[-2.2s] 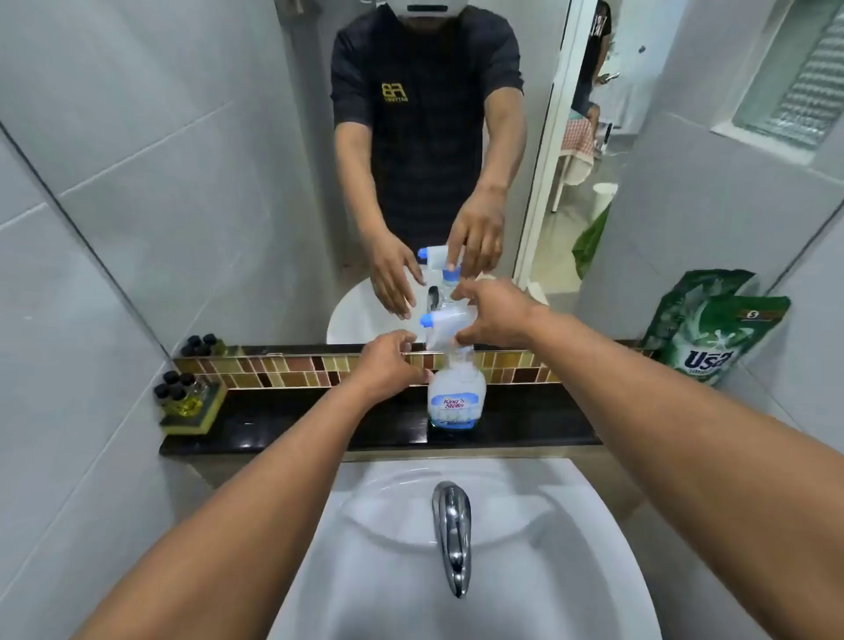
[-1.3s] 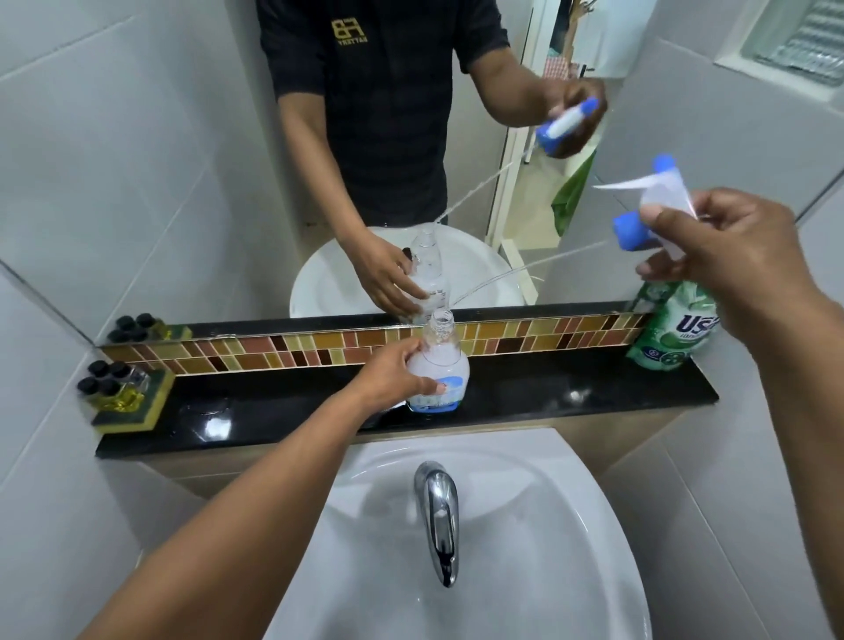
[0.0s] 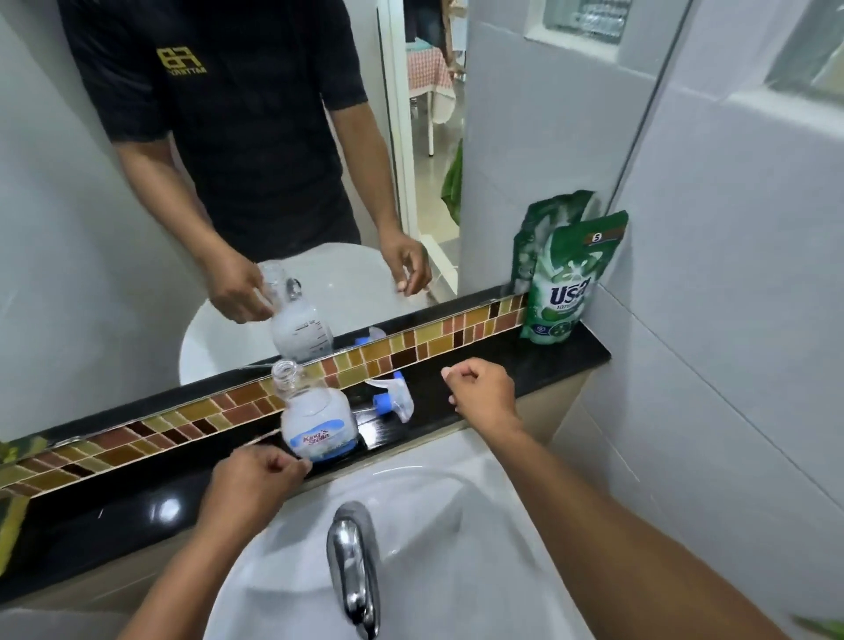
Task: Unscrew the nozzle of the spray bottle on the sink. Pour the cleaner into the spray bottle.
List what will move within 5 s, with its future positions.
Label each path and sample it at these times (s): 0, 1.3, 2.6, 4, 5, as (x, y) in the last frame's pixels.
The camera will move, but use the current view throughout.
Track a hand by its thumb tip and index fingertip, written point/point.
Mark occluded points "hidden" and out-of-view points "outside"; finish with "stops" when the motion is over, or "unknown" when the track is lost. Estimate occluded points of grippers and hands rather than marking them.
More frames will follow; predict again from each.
green cleaner refill pouch: (570, 282) (507, 320) (379, 304) (374, 277) (362, 268)
left hand: (309, 464)/(301, 489) (488, 249)/(474, 263) (261, 350)/(213, 369) (276, 351)/(254, 370) (271, 349)/(253, 368)
right hand: (447, 368)/(447, 383) (526, 376)/(519, 385) (486, 278)/(495, 288) (459, 207)/(468, 232) (439, 185)/(449, 213)

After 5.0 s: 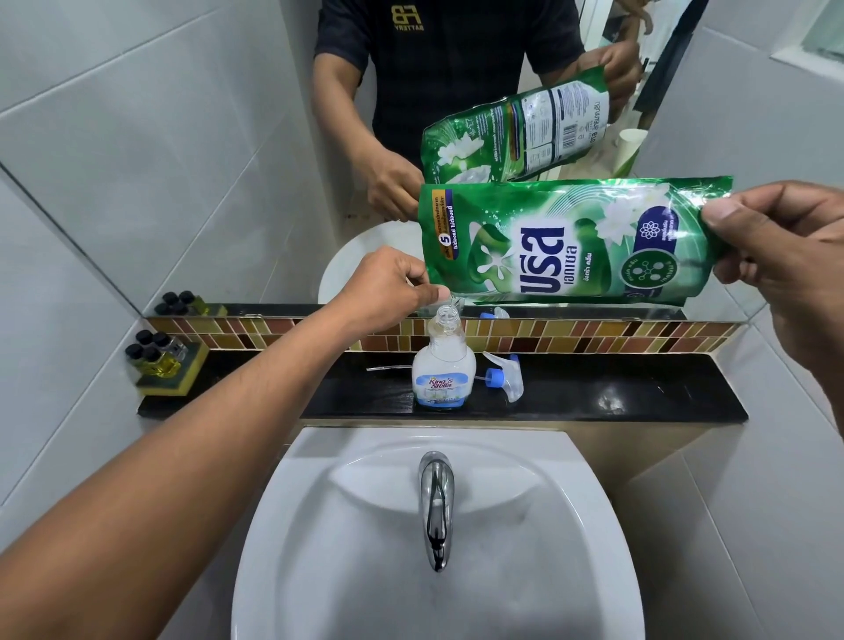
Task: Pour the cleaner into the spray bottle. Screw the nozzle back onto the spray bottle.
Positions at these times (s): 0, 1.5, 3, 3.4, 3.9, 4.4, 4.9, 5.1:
white and blue trigger spray nozzle: (508, 376) (508, 376) (508, 376) (508, 376) (508, 376) (508, 376) (544, 364) (628, 350)
green cleaner refill pouch: (567, 244) (555, 235) (559, 347) (731, 325) (762, 322) (717, 330) stops
left hand: (446, 293)/(425, 304) (442, 297)/(425, 311) (495, 285)/(479, 295) (722, 265)/(702, 273) (726, 286)/(732, 269) (417, 404)/(426, 398) (426, 381)/(420, 355) (432, 386)/(421, 353)
right hand: (740, 182)/(711, 212) (713, 160)/(695, 192) (599, 420)/(607, 429) (689, 390)/(689, 390) (698, 390)/(691, 388) (509, 374)/(537, 372) (516, 362)/(541, 374) (583, 344)/(608, 347)

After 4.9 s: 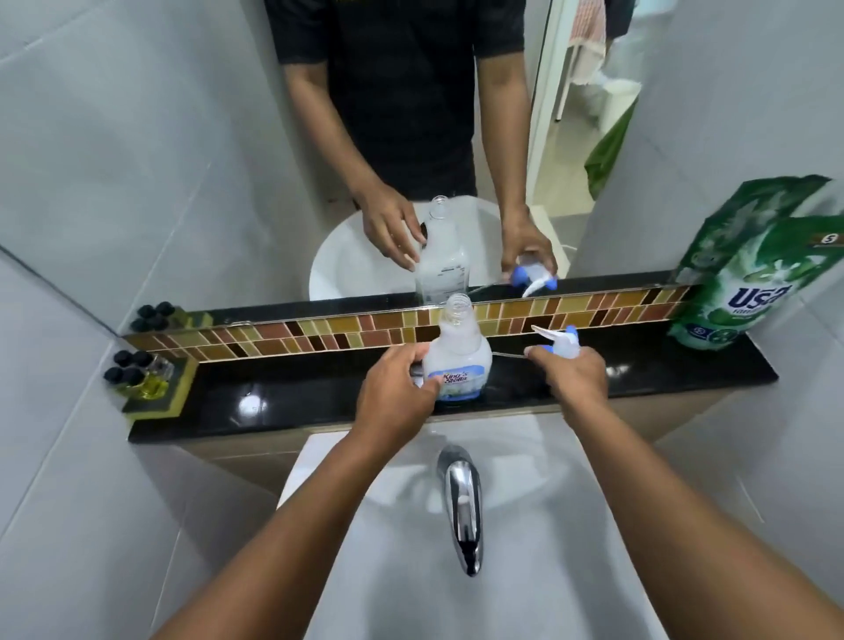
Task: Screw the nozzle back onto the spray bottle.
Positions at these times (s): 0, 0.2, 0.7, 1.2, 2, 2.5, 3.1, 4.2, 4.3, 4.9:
translucent spray bottle with blue label: (456, 359) (456, 358) (456, 359) (457, 359) (461, 362) (440, 329) (506, 551) outside outside (209, 498)
white and blue trigger spray nozzle: (563, 344) (665, 326) (784, 225) (448, 288) (461, 284) (457, 189) (579, 395) (53, 523) (8, 506) (148, 283)
left hand: (440, 378)/(430, 350) (446, 382)/(431, 346) (456, 379)/(447, 335) (453, 392)/(449, 354) (459, 388)/(451, 352) (448, 368)/(438, 315) (493, 557)/(475, 453) outside/(325, 500) outside/(320, 497) (213, 569)/(238, 459)
right hand: (533, 345)/(559, 355) (615, 324)/(641, 324) (673, 263)/(742, 236) (460, 308)/(454, 286) (456, 330)/(448, 294) (448, 254)/(435, 217) (600, 625)/(532, 376) outside/(82, 455) outside/(92, 421) (162, 563)/(134, 366)

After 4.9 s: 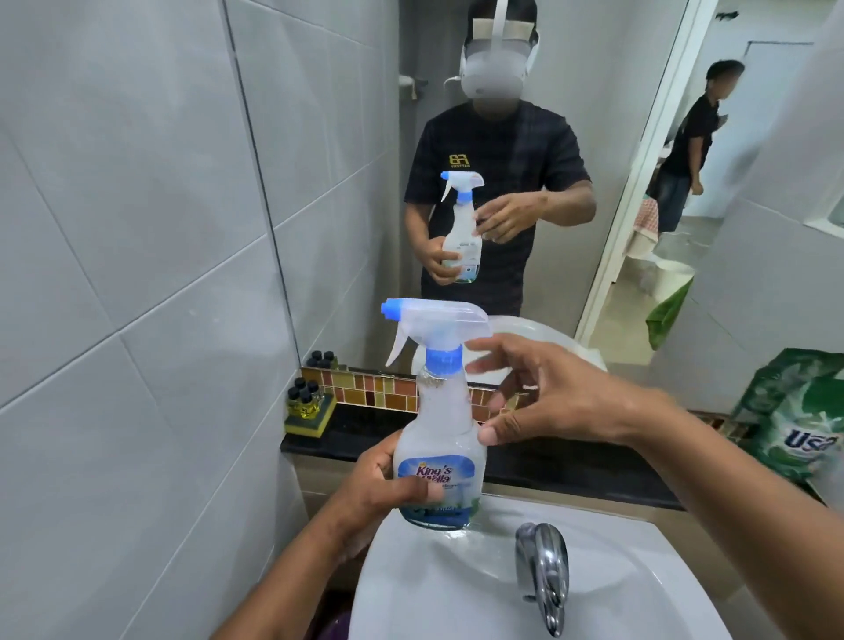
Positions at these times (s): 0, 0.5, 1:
translucent spray bottle with blue label: (440, 451) (377, 390) (353, 396)
white and blue trigger spray nozzle: (439, 325) (392, 324) (347, 347)
left hand: (441, 494)/(443, 441) (372, 411)/(369, 381) (348, 412)/(340, 385)
right hand: (482, 441)/(460, 356) (373, 415)/(380, 387) (357, 413)/(366, 389)

